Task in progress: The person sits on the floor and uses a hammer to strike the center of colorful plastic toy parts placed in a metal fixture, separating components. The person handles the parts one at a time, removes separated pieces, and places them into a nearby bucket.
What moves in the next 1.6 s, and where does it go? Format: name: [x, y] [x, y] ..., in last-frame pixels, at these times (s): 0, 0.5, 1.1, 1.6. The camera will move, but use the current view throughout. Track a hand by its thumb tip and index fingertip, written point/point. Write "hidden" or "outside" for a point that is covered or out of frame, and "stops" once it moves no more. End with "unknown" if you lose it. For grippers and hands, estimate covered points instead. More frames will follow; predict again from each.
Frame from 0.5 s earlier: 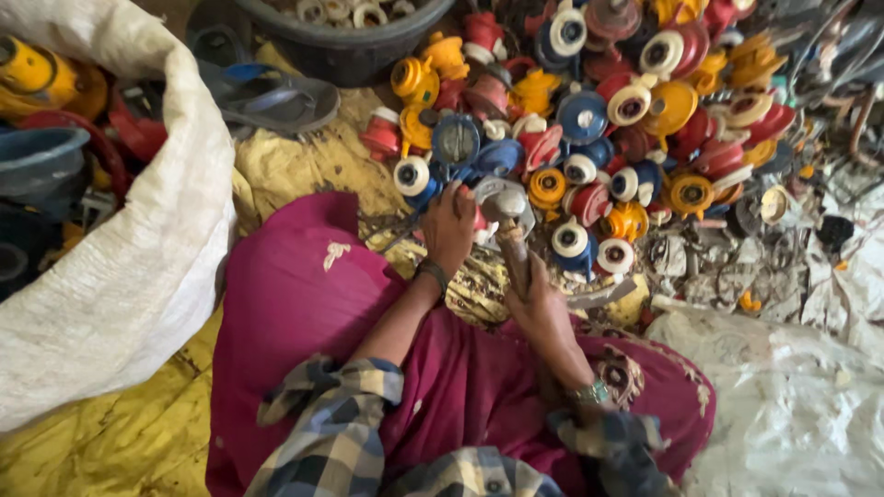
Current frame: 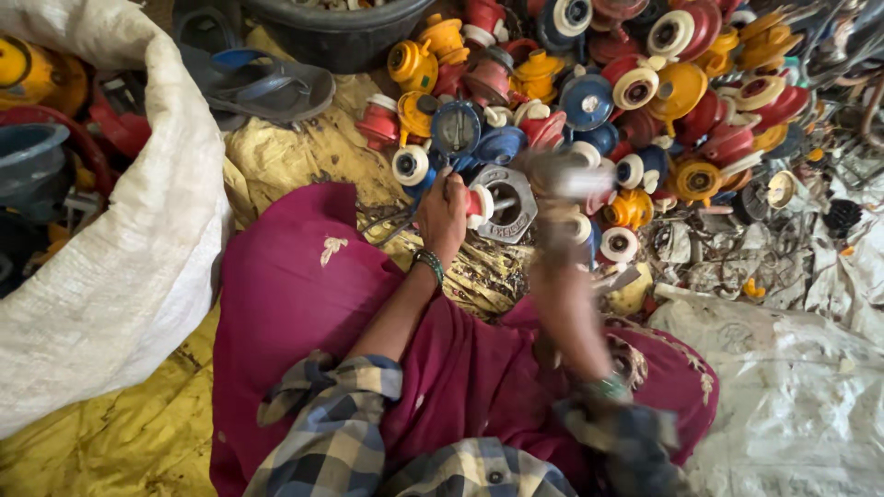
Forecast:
wooden-handled hammer: [561, 221] [670, 215] [562, 225] [561, 241]
red and white plastic part: [475, 206] [471, 204] [466, 206] [457, 214]
left hand: [453, 178]/[449, 171] [450, 176]/[450, 172] [446, 183]/[441, 178] [440, 193]/[440, 182]
right hand: [536, 260]/[554, 247] [595, 259]/[644, 236] [546, 240]/[558, 226] [557, 238]/[556, 239]

